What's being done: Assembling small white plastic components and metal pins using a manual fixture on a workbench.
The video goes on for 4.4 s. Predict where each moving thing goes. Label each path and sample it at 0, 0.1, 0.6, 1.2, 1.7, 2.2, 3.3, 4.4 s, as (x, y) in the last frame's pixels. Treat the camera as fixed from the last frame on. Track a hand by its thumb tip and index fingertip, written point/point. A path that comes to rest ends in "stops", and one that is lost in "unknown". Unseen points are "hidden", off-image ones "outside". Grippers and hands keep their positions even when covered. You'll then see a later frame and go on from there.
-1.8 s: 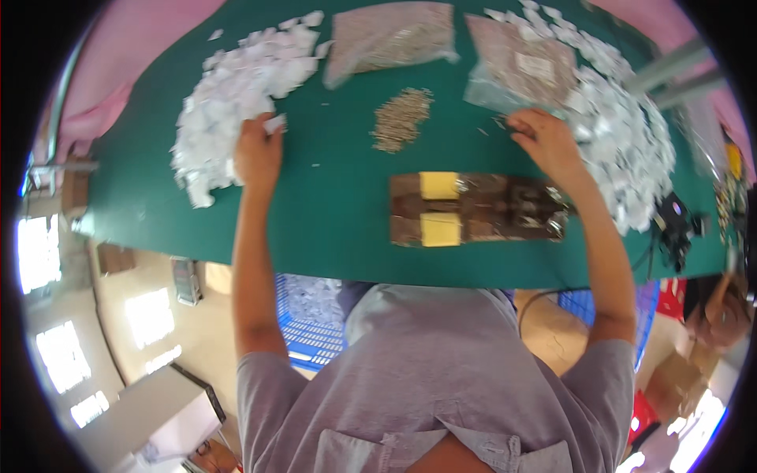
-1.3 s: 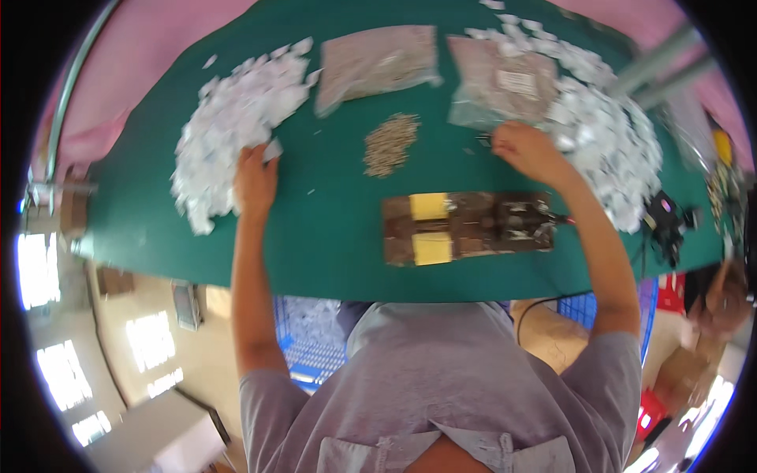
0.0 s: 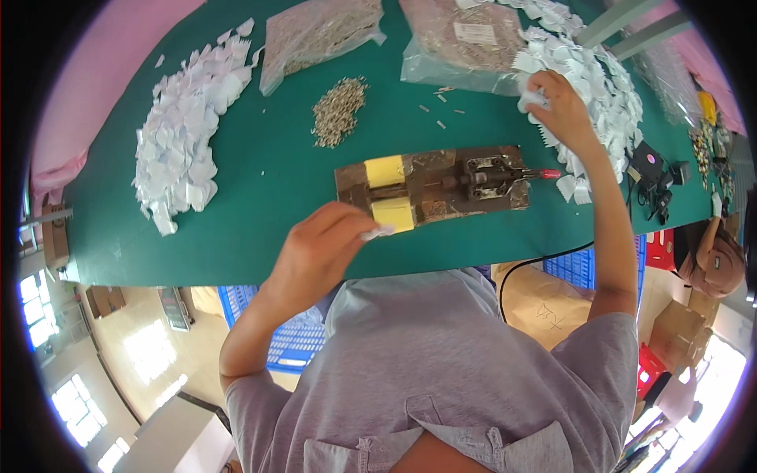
white toothed plastic clip half: (378, 233) (391, 228) (399, 205) (390, 201) (387, 200) (386, 200) (394, 198) (394, 198)
white toothed plastic clip half: (535, 99) (527, 97) (411, 134) (381, 176) (389, 185) stops
left hand: (361, 234)/(369, 220) (374, 232)/(385, 221) (386, 214)/(393, 202) (382, 202)/(359, 164) (385, 205)/(367, 156) (388, 208)/(371, 157) (392, 205)/(382, 172) (392, 203)/(382, 185)
right hand: (533, 104)/(533, 90) (524, 106)/(529, 94) (420, 125)/(421, 111) (394, 183)/(386, 168) (406, 206)/(394, 194) (403, 201)/(396, 194) (438, 160)/(440, 152) (415, 192)/(408, 184)

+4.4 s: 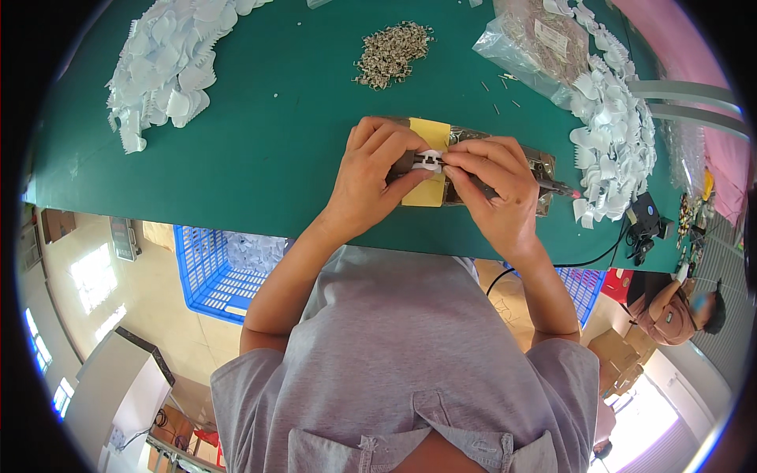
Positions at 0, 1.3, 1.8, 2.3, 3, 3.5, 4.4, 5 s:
left hand: (420, 171)/(420, 149) (430, 171)/(418, 153) (427, 170)/(416, 154) (428, 170)/(417, 154) (423, 170)/(418, 155) (426, 169)/(421, 153) (426, 165)/(420, 152) (177, 110)/(159, 101)
right hand: (455, 169)/(453, 158) (430, 72)/(433, 69) (453, 84)/(450, 77) (446, 140)/(448, 137) (436, 161)/(445, 158) (492, 134)/(491, 119) (627, 178)/(612, 178) (605, 175)/(596, 174)

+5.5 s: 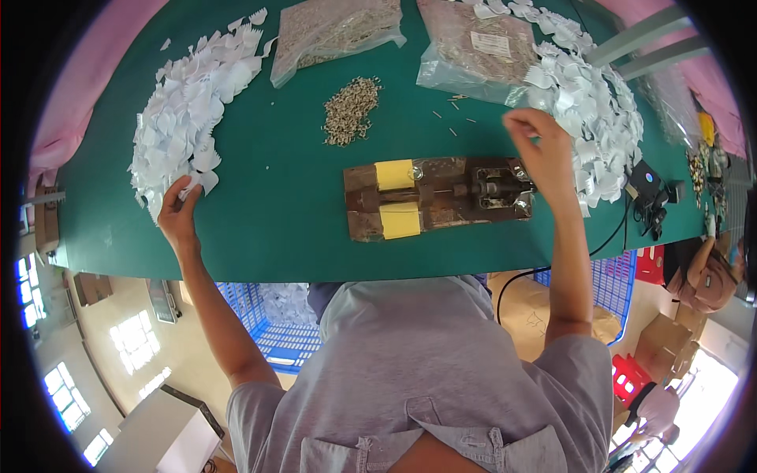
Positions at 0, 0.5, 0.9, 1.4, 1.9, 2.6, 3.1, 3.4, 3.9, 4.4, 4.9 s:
white toothed plastic clip half: (205, 181) (210, 167) (303, 180) (355, 229) (410, 224) (402, 205) (395, 205) (397, 207) (401, 206) (408, 204) (407, 203)
white toothed plastic clip half: hidden hidden hidden hidden hidden hidden hidden (543, 80) (460, 100) (403, 182) (400, 166)
left hand: (194, 188)/(186, 179) (194, 169)/(193, 175) (299, 185)/(285, 153) (354, 243)/(358, 215) (397, 236)/(403, 225) (388, 209)/(382, 185) (393, 212)/(389, 188) (392, 212)/(391, 197) (395, 209)/(394, 196) (397, 212)/(397, 192) (397, 209)/(381, 174)
right hand: (514, 122)/(513, 116) (482, 126)/(490, 124) (459, 152)/(453, 135) (450, 180)/(446, 167) (420, 194)/(413, 183) (419, 209)/(414, 199) (425, 195)/(424, 187) (548, 93)/(544, 79) (487, 108)/(465, 90) (412, 187)/(404, 175) (414, 174)/(409, 165)

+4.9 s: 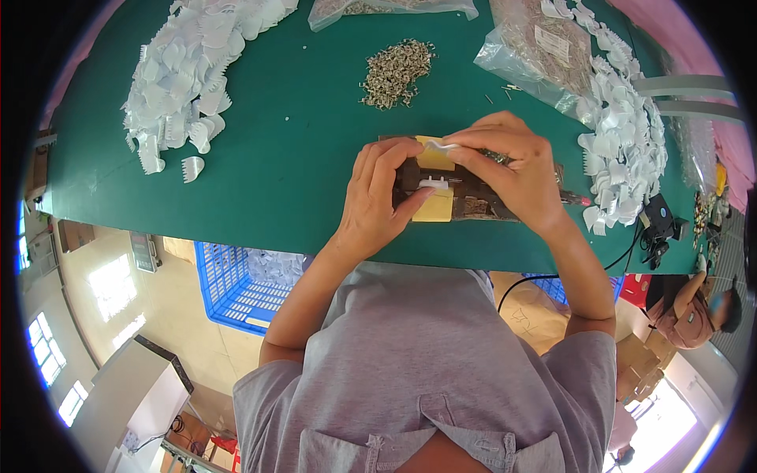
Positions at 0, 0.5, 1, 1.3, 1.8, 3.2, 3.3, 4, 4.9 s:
white toothed plastic clip half: (441, 145) (437, 159) (433, 171) (435, 173) (436, 172) (442, 173) (441, 174) hidden (437, 171)
left hand: (422, 188)/(417, 149) (420, 188)/(417, 146) (420, 189)/(424, 153) (426, 191)/(429, 171) stops
right hand: (455, 157)/(450, 146) (444, 166)/(443, 161) (488, 157)/(481, 146) (593, 198)/(592, 185) (541, 153)/(542, 140) (431, 114)/(430, 107) (433, 115)/(432, 109) (444, 182)/(447, 179) (598, 186)/(590, 177)

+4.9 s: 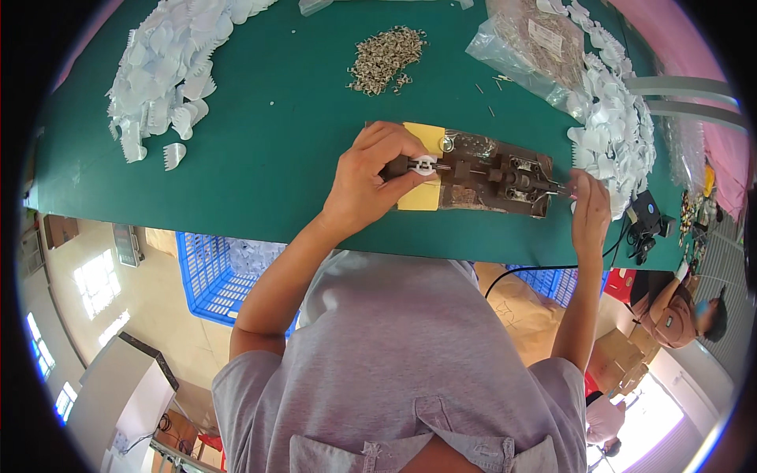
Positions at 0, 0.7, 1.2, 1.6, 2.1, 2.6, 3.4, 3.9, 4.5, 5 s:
red-handled fixture lever: (570, 190) (598, 194) (585, 190) (588, 194) (582, 192) (573, 190) stops
white toothed plastic clip half: (423, 171) (419, 167) (357, 207) hidden hidden hidden hidden hidden hidden hidden
white toothed plastic clip half: (425, 158) (420, 158) (355, 193) hidden hidden hidden hidden hidden hidden hidden
white toothed plastic clip half: (174, 155) (174, 155) (174, 155) (177, 154) (383, 190) (432, 181) (426, 173) (427, 173) (421, 173) (421, 174)
white toothed plastic clip half: hidden hidden hidden hidden hidden (578, 143) (418, 104) (428, 134) (418, 159) (423, 161)
left hand: (423, 174)/(418, 159) (425, 170)/(418, 156) (368, 209)/(353, 185) (178, 166)/(167, 150) (358, 197)/(366, 177) (404, 188)/(422, 179) (416, 179)/(420, 167) (417, 172)/(423, 161) (414, 177)/(408, 151) (413, 179)/(417, 155)
right hand: (587, 179)/(578, 169) (627, 181)/(606, 172) (606, 183)/(592, 175) (606, 184)/(596, 176) (533, 117)/(535, 109) (575, 150)/(575, 130) (437, 103)/(437, 87) (440, 139)/(440, 130) (432, 163)/(427, 155) (487, 89)/(489, 88)

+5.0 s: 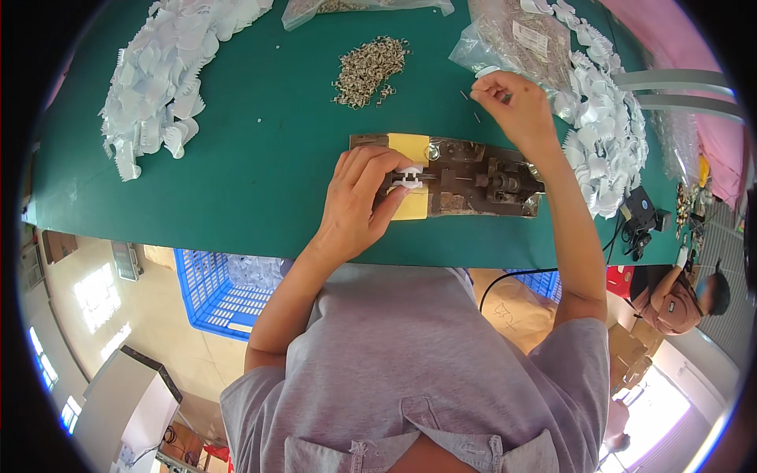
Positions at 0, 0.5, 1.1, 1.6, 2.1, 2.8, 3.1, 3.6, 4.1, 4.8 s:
right hand: (473, 94)/(476, 93) (440, 161)/(444, 149) (444, 111)/(443, 99) (423, 103)/(430, 102) (425, 109)/(429, 104) (442, 111)/(446, 104) (442, 103)/(445, 98) (440, 103)/(434, 98) (433, 116)/(436, 109) (427, 146)/(427, 143)

